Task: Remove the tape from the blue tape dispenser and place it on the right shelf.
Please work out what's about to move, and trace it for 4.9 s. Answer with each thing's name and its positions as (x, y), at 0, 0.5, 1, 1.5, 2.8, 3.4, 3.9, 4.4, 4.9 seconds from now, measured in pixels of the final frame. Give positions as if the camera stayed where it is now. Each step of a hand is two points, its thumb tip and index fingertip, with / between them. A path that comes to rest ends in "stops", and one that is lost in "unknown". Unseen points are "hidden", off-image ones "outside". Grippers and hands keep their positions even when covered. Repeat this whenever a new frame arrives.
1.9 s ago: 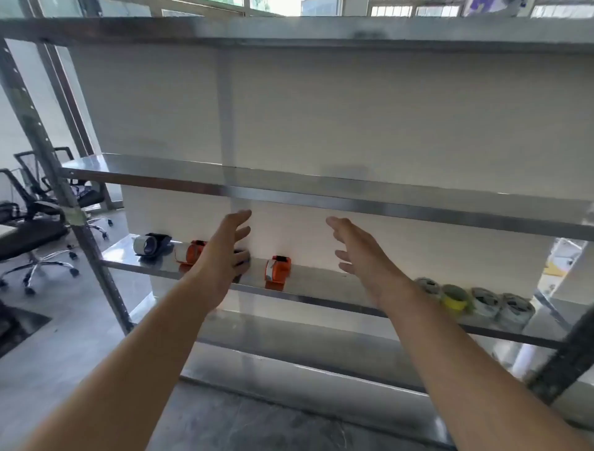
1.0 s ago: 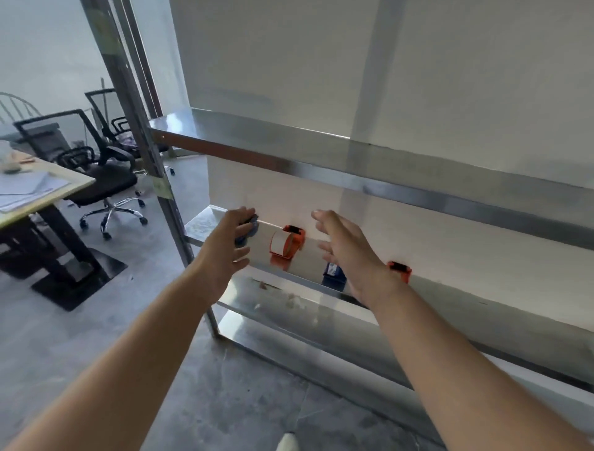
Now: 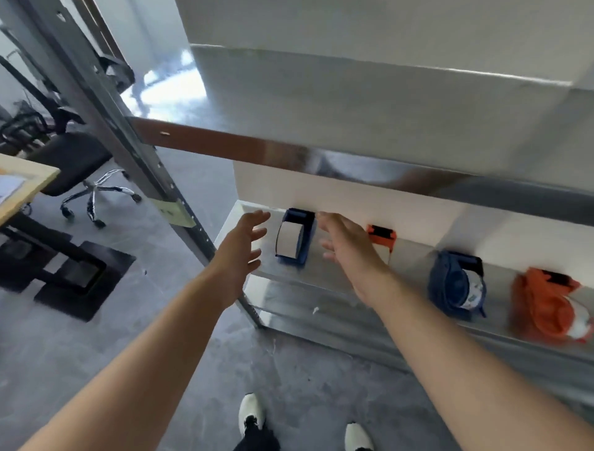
left hand: (261, 212)/(272, 212) (266, 206)/(276, 210) (291, 223)/(287, 219) (296, 237)/(287, 224) (274, 238)/(275, 237) (272, 239)/(274, 238) (273, 238)/(273, 239) (268, 227)/(275, 232) (255, 219)/(272, 226)
right hand: (321, 213)/(314, 221) (316, 212)/(316, 215) (320, 229)/(313, 232) (315, 250)/(308, 253) (296, 247)/(308, 238) (308, 248)/(309, 231) (317, 244)/(322, 230) (291, 241)/(294, 240) (298, 229)/(294, 234)

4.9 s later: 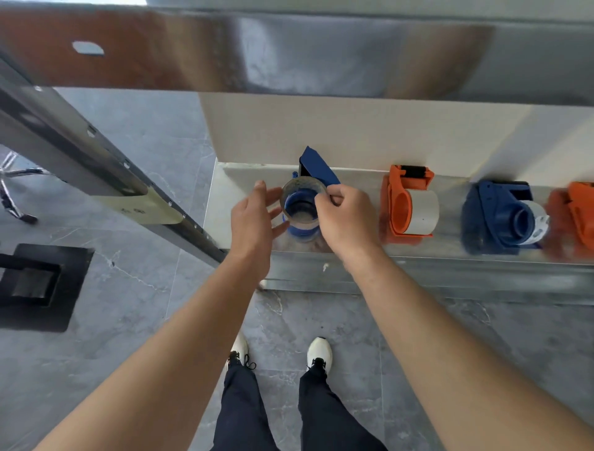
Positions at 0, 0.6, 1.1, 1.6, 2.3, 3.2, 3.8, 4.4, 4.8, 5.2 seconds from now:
thin white tape roll: (303, 201) (381, 213) hidden hidden hidden hidden outside outside outside outside
left hand: (259, 187)/(282, 192) (310, 166)/(342, 155) (451, 269)/(521, 231) unknown
right hand: (323, 191)/(316, 198) (407, 164)/(392, 153) outside unknown

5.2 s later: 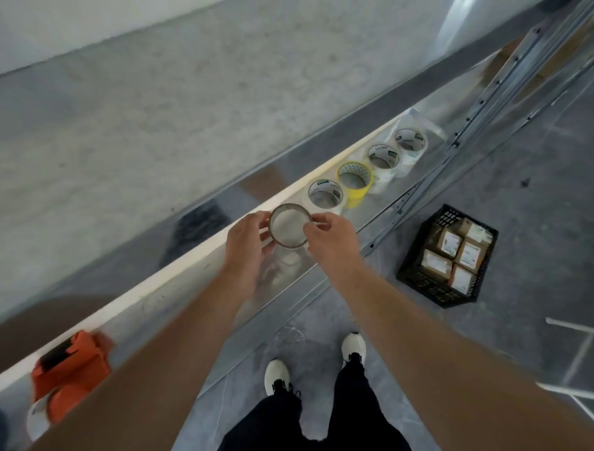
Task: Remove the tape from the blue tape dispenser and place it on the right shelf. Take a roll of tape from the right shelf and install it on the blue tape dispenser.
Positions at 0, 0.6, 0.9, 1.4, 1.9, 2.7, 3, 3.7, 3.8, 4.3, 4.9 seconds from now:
clear tape roll: (326, 196) (326, 196) (326, 196) (326, 196) (323, 198) (328, 179) (335, 174) (353, 220) (351, 226) (324, 274) outside
left hand: (260, 218)/(272, 217) (269, 218)/(275, 219) (269, 217)/(279, 219) (306, 168)/(309, 167) (315, 176)/(314, 190) (322, 166)/(331, 162) (326, 167)/(336, 154) (333, 225)/(350, 206) (332, 234)/(349, 214) (280, 369)/(306, 321) unknown
right hand: (306, 225)/(305, 220) (306, 224)/(307, 221) (308, 222)/(308, 218) (346, 181)/(346, 179) (348, 188)/(346, 184) (363, 174)/(360, 172) (367, 174)/(369, 171) (369, 242)/(394, 209) (366, 251)/(396, 196) (366, 322)/(372, 239) unknown

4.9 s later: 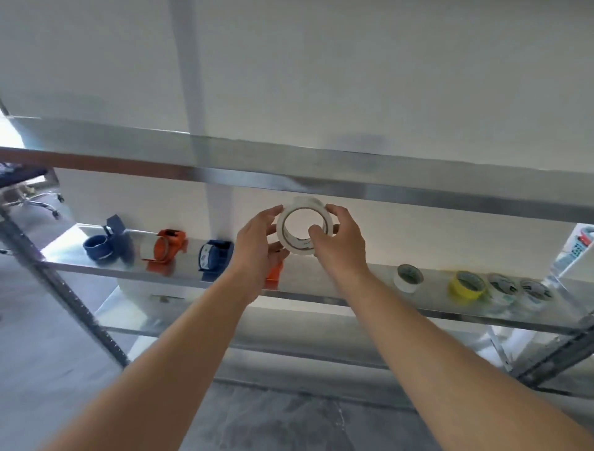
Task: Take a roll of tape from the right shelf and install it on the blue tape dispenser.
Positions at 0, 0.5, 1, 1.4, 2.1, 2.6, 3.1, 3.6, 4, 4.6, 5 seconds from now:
clear tape roll: (304, 226) (168, 211) (89, 217) (60, 207) (17, 199) outside outside outside outside outside outside
left hand: (276, 216)/(285, 210) (130, 203)/(147, 196) (52, 218)/(68, 217) (25, 206)/(39, 204) outside/(6, 192) outside outside outside outside outside outside
right hand: (313, 225)/(325, 206) (180, 209)/(195, 189) (100, 207)/(112, 198) (72, 200)/(85, 196) (31, 192)/(46, 189) outside/(14, 170) outside outside outside outside outside

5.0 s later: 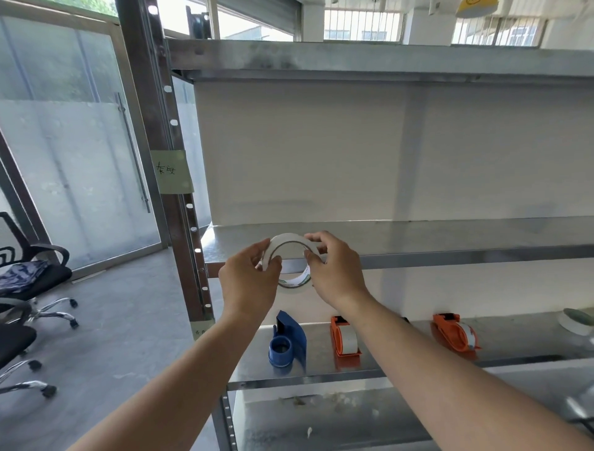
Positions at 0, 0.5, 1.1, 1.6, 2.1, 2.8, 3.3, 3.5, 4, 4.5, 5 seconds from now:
clear tape roll: (291, 260) (296, 268) (297, 275) (299, 283) (300, 292) (295, 313) (278, 326) (280, 332) (281, 338) stops
left hand: (278, 256)/(268, 237) (284, 252)/(277, 239) (289, 260)/(283, 245) (296, 271)/(289, 251) (304, 285)/(293, 264) (297, 299)/(287, 283) (271, 317)/(274, 298) (275, 323)/(275, 308) (273, 329)/(268, 328) (274, 331)/(273, 331) (270, 337)/(271, 334)
right hand: (308, 249)/(305, 237) (302, 252)/(303, 234) (304, 257)/(304, 238) (294, 254)/(307, 255) (301, 262)/(313, 268) (300, 276)/(296, 270) (286, 287)/(285, 285) (289, 298)/(288, 294) (292, 332)/(291, 327) (294, 336)/(294, 332) (281, 340)/(289, 330)

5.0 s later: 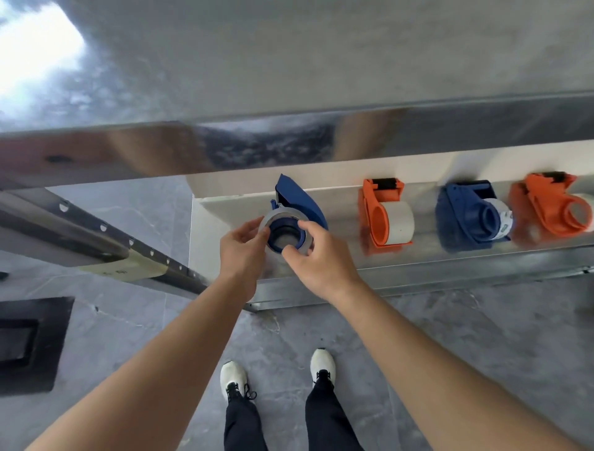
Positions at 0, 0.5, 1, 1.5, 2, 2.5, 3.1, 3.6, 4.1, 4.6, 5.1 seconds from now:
blue tape dispenser: (297, 208) (297, 208) (295, 214) (295, 218) (287, 224) (292, 229) (289, 228) (286, 229) (288, 231) (294, 228) (289, 228)
clear tape roll: (286, 232) (286, 236) (287, 238) (290, 242) (283, 246) (291, 251) (290, 251) (291, 251) (292, 251) (295, 251) (288, 251)
left hand: (268, 226)/(268, 218) (269, 226)/(263, 223) (264, 233)/(265, 233) (260, 232)/(262, 240) (273, 225)/(271, 232) (289, 226)/(277, 230) (292, 231)/(292, 254) (295, 264)/(290, 251) (290, 221)/(293, 247) (292, 246)/(295, 248) (285, 225)/(284, 254)
right hand: (288, 244)/(300, 217) (312, 233)/(309, 219) (311, 237)/(315, 220) (324, 240)/(324, 228) (310, 246)/(311, 243) (297, 214)/(303, 209) (301, 205)/(294, 205) (292, 196)/(294, 199) (281, 202)/(281, 201) (289, 182)/(284, 188) (278, 177)/(278, 183)

